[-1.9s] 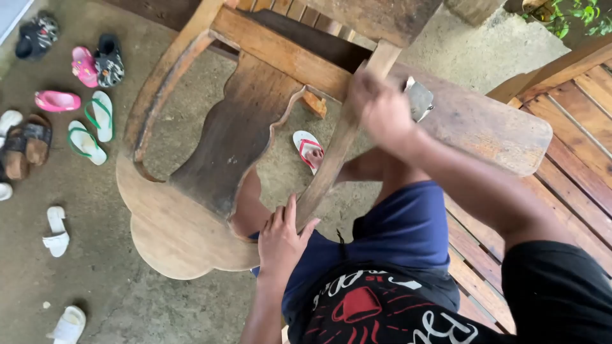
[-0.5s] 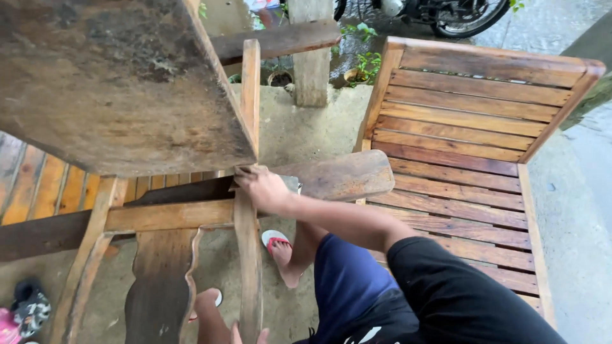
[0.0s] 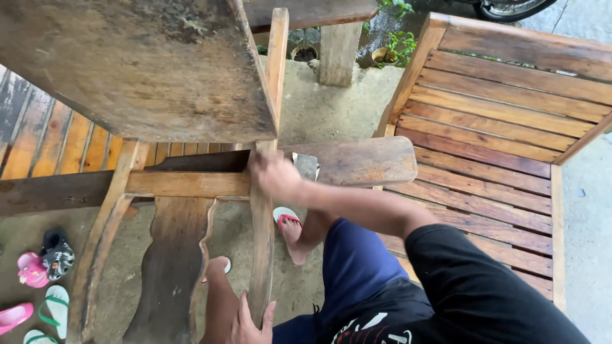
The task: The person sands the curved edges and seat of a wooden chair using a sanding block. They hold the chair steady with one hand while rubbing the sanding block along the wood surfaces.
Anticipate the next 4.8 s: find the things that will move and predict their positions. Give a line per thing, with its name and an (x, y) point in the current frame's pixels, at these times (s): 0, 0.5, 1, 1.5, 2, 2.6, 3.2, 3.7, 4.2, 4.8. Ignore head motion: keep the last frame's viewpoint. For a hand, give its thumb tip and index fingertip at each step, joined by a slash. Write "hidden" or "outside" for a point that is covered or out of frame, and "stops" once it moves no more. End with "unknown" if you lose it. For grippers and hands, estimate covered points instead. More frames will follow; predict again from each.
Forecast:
folded pinkish-brown sandpaper: (256, 161) (251, 185) (251, 183) (248, 199) (269, 193) (268, 152) (260, 164) (258, 174) (259, 169) (262, 162)
left hand: (275, 304)/(245, 293) (275, 305)/(244, 293) (274, 305)/(244, 291) (267, 308)/(246, 295) (266, 303)/(246, 291) (269, 279)/(252, 271) stops
right hand: (263, 176)/(253, 162) (262, 188)/(249, 176) (255, 199)/(245, 185) (286, 234)/(239, 205) (288, 206)/(267, 193) (284, 178)/(270, 153) (276, 176)/(262, 159) (281, 181)/(262, 177) (285, 175)/(266, 171) (289, 174)/(265, 161)

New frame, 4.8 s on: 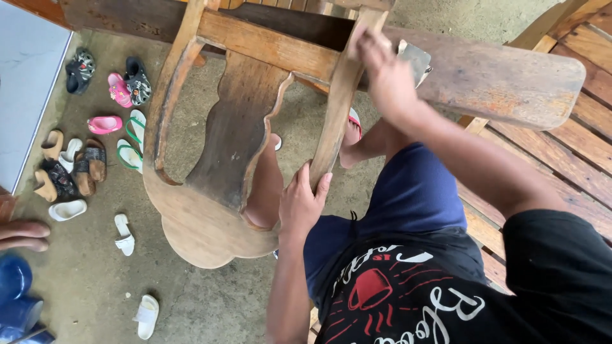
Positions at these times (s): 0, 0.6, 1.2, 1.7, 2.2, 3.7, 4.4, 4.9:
folded pinkish-brown sandpaper: (359, 40) (374, 26) (332, 103) (337, 116) (336, 106) (334, 121) (330, 127) (326, 168)
left hand: (329, 177)/(311, 162) (327, 179)/(309, 164) (315, 173)/(309, 162) (314, 174)/(310, 164) (313, 175)/(310, 165) (289, 195)/(286, 218) (283, 209)/(281, 228) (218, 249)/(198, 264)
right hand: (386, 67)/(363, 40) (390, 62)/(374, 28) (350, 115)/(332, 103) (351, 136)/(341, 111) (344, 153)/(339, 95) (354, 141)/(330, 118) (341, 150)/(317, 131) (340, 172)/(323, 167)

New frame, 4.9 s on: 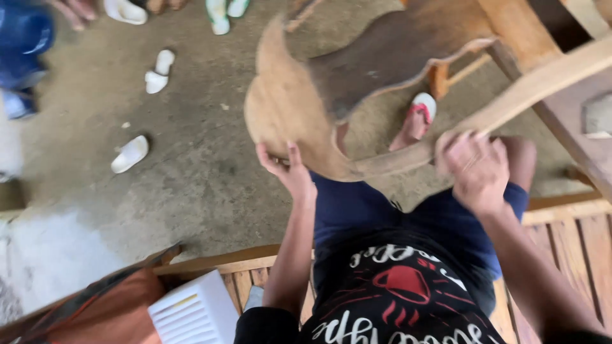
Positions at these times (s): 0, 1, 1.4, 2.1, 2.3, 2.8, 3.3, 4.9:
folded pinkish-brown sandpaper: (451, 148) (554, 133) (519, 124) (389, 175) (423, 161) (387, 175) (394, 174) hidden
left hand: (291, 145)/(261, 144) (299, 140)/(264, 141) (290, 142)/(261, 143) (290, 144)/(262, 143) (290, 143)/(262, 143) (289, 149)/(264, 147) (292, 148)/(272, 143) (226, 192)/(225, 191)
right hand: (463, 161)/(451, 145) (576, 137)/(563, 156) (485, 131)/(500, 137) (377, 166)/(413, 178) (410, 154)/(444, 165) (375, 168)/(401, 177) (383, 164)/(413, 177) unknown

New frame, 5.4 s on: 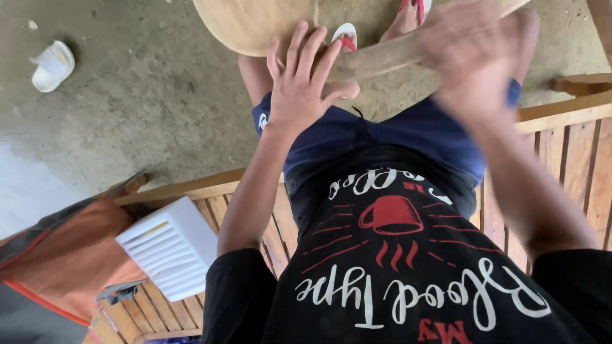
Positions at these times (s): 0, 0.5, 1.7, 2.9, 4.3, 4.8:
folded pinkish-brown sandpaper: (435, 38) (443, 39) outside outside outside outside
left hand: (356, 92)/(335, 38) (360, 76)/(339, 34) (377, 56)/(392, 31) (397, 69)/(404, 21) (403, 70)/(403, 23) (406, 69)/(408, 19)
right hand: (438, 54)/(430, 33) (429, 48)/(424, 37) outside outside outside (541, 6)/outside

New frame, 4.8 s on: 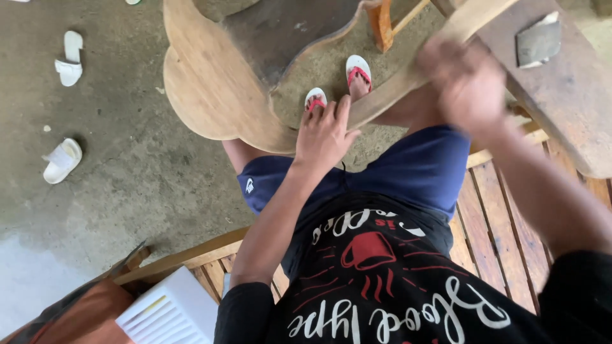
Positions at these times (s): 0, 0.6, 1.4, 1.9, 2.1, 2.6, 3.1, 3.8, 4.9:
folded pinkish-brown sandpaper: (435, 54) hidden hidden hidden outside hidden hidden hidden (463, 33)
right hand: (448, 74)/(429, 51) (514, 38)/(502, 38) (520, 23)/(516, 1) (514, 31)/(513, 15) (500, 20)/(489, 2) (517, 26)/(510, 7) (525, 10)/outside (524, 17)/(518, 18) (495, 39)/(464, 15)

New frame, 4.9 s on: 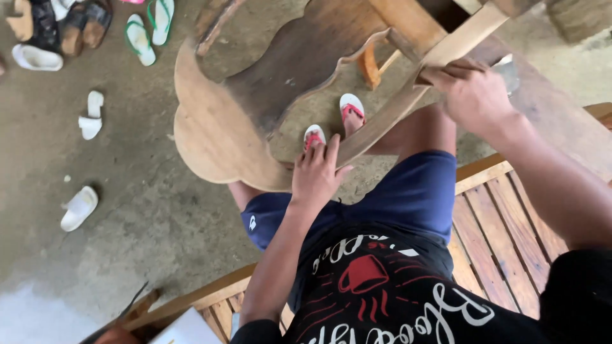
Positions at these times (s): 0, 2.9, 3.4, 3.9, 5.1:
folded pinkish-brown sandpaper: (432, 75) hidden (406, 96) (444, 56) (395, 116)
left hand: (351, 166)/(335, 135) (353, 169)/(339, 133) (353, 169)/(334, 128) (316, 172)/(314, 146) (253, 169)/(263, 166)

